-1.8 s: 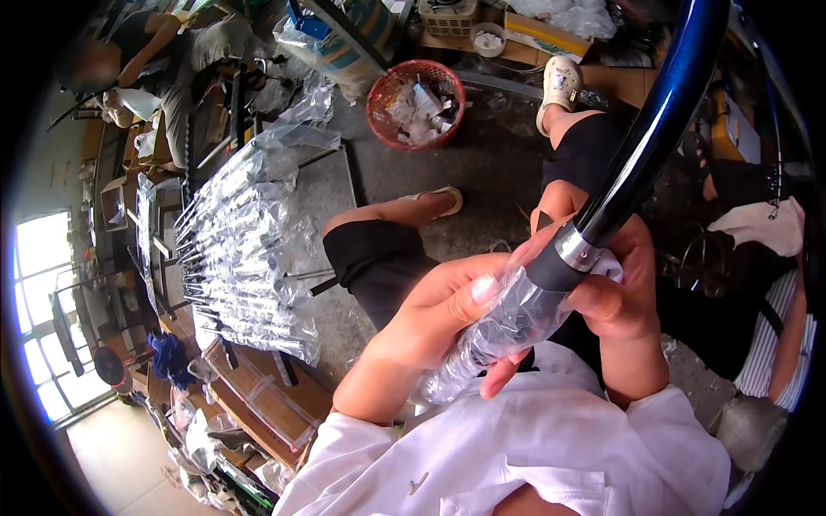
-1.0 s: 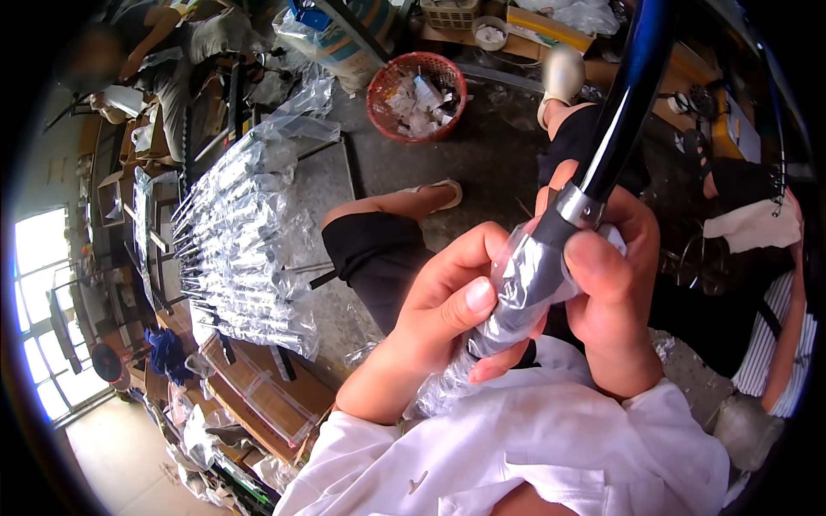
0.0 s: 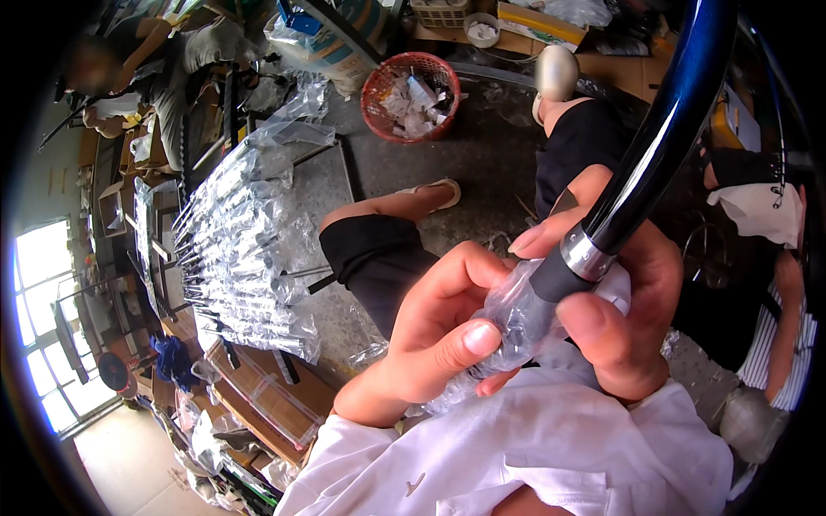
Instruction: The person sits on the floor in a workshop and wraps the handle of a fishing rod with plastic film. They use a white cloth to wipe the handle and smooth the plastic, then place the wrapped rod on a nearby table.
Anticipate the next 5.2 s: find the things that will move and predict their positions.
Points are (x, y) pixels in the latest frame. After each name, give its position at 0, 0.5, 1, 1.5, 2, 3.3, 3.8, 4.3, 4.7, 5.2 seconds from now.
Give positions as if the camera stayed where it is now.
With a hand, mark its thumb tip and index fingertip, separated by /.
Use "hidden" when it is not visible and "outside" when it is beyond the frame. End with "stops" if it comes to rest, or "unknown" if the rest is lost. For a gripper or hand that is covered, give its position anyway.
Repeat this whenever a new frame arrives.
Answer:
blue fishing rod with plastic-wrapped handle: (586, 254) (582, 251) (600, 209) (711, 205) (712, 226) (729, 165) (724, 168) (736, 176) hidden hidden
white cloth glove: (616, 286) (625, 259) (590, 229) (570, 214) (577, 214) (554, 241) (548, 243) (560, 245) (565, 241) (575, 247)
left hand: (498, 325)/(512, 289) (493, 297)/(534, 290) (633, 317)/(628, 174) (750, 295)/(770, 238) (759, 318)/(787, 263) unknown
right hand: (569, 319)/(534, 244) (643, 203)/(562, 196) (556, 169)/(532, 171) (565, 222)/(540, 213) (568, 228)/(543, 221) (543, 204)/(521, 202) (539, 205)/(518, 202) (553, 203)/(530, 195) (556, 207)/(533, 195) (573, 201)/(551, 182)

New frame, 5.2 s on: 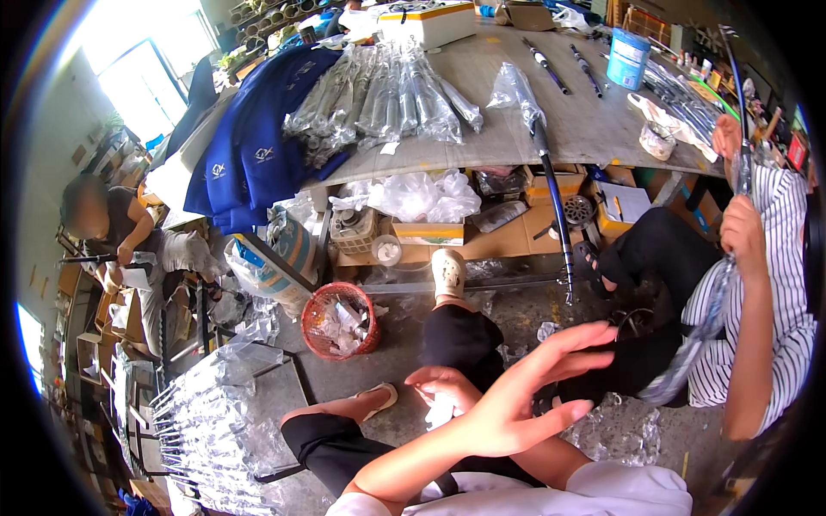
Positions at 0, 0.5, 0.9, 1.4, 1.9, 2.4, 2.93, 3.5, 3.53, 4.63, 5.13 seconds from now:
blue fishing rod with gold lettering: (545, 155) (545, 155) (545, 155) (545, 155) (562, 126) (468, 264) (355, 419) (345, 390) (348, 392) (350, 405) (355, 422)
white cloth glove: (441, 409) (597, 329) (608, 187) (580, 214) (586, 221) (528, 393) (405, 422) (402, 413) (401, 412) (386, 421) (382, 412)
left hand: (581, 411)/(601, 326) (340, 431)/(355, 411) (321, 416)/(334, 403) (335, 404)/(342, 395) (364, 413)/(353, 394) (270, 314)/(185, 221) (313, 497)/(295, 455) (335, 469)/(359, 440) (336, 466)/(361, 441) (340, 470)/(346, 438) (354, 479)/(342, 443)
right hand: (428, 381)/(413, 373) (614, 273)/(637, 238) (598, 120)/(602, 114) (537, 202)/(539, 149) (600, 145)/(587, 115) (668, 319)/(624, 263) (418, 320)/(376, 357) (409, 383)/(404, 379) (407, 383)/(403, 380) (389, 438)/(402, 421) (391, 416)/(383, 400)

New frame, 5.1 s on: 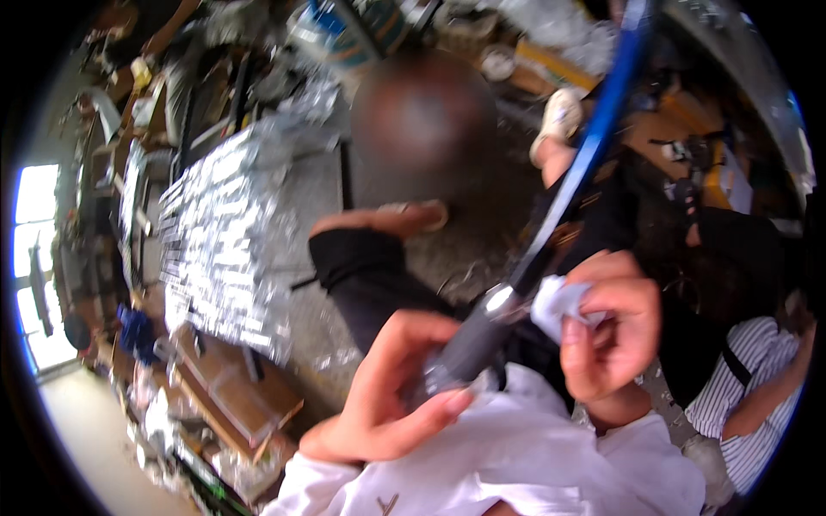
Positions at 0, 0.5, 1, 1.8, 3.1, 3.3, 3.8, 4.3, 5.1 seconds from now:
blue fishing rod with gold lettering: (503, 304) (438, 248) (422, 224) (455, 240) (529, 282) (529, 279) (529, 281) (534, 283) (527, 284)
white cloth glove: (563, 307) (665, 150) (646, 54) (675, 63) (571, 328) (566, 334) (554, 338) stops
left hand: (470, 404)/(455, 326) (445, 352)/(428, 291) (429, 316)/(413, 267) (452, 342)/(438, 284) (437, 351)/(489, 329) (443, 345)/(487, 330) (462, 372)/(472, 324) (484, 386)/(470, 322) (472, 380)/(479, 320)
right hand: (568, 315)/(586, 293) (672, 76)/(670, 70) outside outside (561, 314)/(567, 289) (551, 321)/(561, 300) (543, 319)/(558, 309) (544, 311)/(555, 302) (585, 329)/(599, 306)

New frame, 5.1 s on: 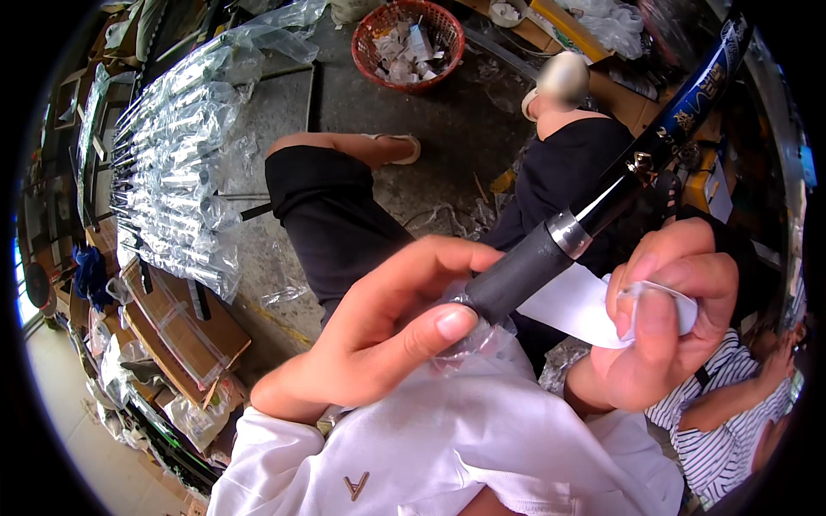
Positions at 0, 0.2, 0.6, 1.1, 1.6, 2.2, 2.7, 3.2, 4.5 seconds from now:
blue fishing rod with gold lettering: (568, 233) (567, 231) (569, 239) (575, 231) (575, 235) (569, 244) (493, 179) (381, 156) (430, 222)
white cloth glove: (600, 307) (597, 305) (597, 306) (594, 303) (596, 303) (593, 302) (572, 287) (466, 207) (312, 207)
left hand: (486, 352)/(490, 270) (473, 354)/(481, 268) (479, 346)/(478, 288) (484, 313)/(497, 278) (474, 282)/(514, 301) (473, 304)/(508, 303) (419, 242)/(462, 249) (315, 215)/(384, 224) (329, 279)/(409, 276)
right hand: (634, 301)/(656, 276) (609, 300)/(644, 277) (608, 311)/(631, 287) (608, 316)/(630, 289) (606, 311)/(631, 286) (596, 305)/(615, 280) (621, 255)/(627, 240) (449, 138)/(454, 134) (410, 307)/(354, 239)

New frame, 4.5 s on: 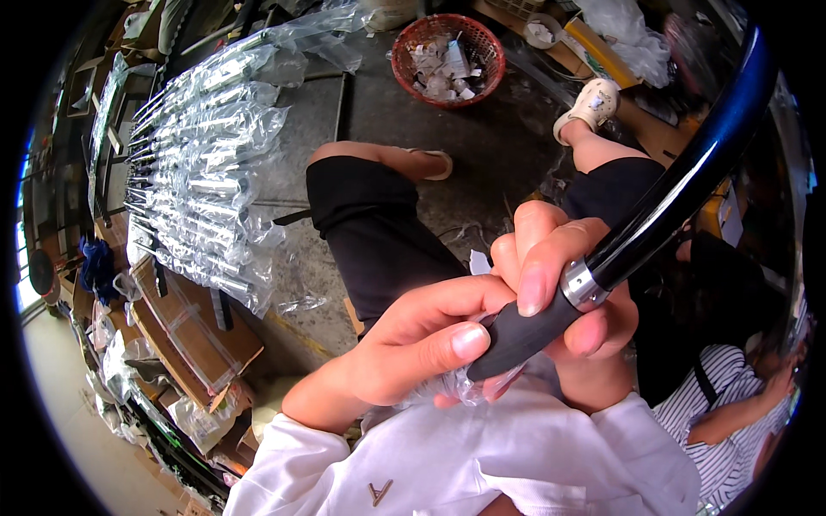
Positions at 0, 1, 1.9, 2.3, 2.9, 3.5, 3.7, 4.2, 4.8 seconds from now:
blue fishing rod with gold lettering: (583, 285) (529, 137) (592, 252) (593, 253) (609, 280) (607, 273) (612, 287) (599, 276) (597, 274)
white cloth glove: (480, 264) (551, 300) (600, 244) (595, 283) (581, 260) (579, 261) (580, 267) (583, 275) (558, 262)
left hand: (474, 330)/(530, 321) (542, 324)/(511, 245) (556, 371)/(521, 278) (548, 365)/(515, 299) (545, 373)/(543, 316) (541, 363)/(538, 323) (537, 350)/(546, 330) (542, 389)/(520, 317) (513, 358)/(541, 331)
right hand: (606, 364)/(512, 295) (576, 287)/(565, 256) (607, 309)/(639, 298) (584, 292)/(602, 303) (594, 286)/(618, 290) (593, 301)/(620, 311) (595, 300)/(619, 309) (606, 310)/(627, 312) (584, 281)/(608, 279)

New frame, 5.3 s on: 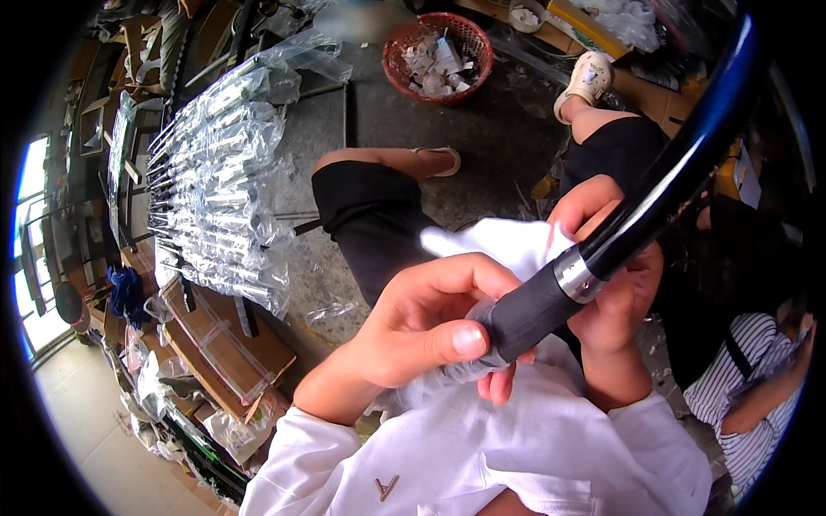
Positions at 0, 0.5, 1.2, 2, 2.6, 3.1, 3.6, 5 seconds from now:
blue fishing rod with gold lettering: (580, 275) (602, 288) (595, 284) (591, 270) (585, 265) (594, 283) (557, 246) (421, 89)
white cloth glove: (512, 245) (477, 253) (498, 256) (555, 231) (543, 248) (538, 254) (521, 217) (690, 236)
left hand: (475, 341)/(519, 306) (512, 349)/(530, 298) (485, 362)/(519, 317) (492, 380)/(501, 311) (515, 396)/(488, 311) (517, 389)/(499, 317) (470, 331)/(497, 284) (467, 226)/(426, 170)
right hand: (588, 263)/(575, 252) (591, 322)/(566, 271) (607, 332)/(547, 274) (604, 292)/(623, 268) (576, 309)/(613, 311) (566, 310)/(610, 310) (561, 245)/(571, 230) (752, 232)/(737, 210)

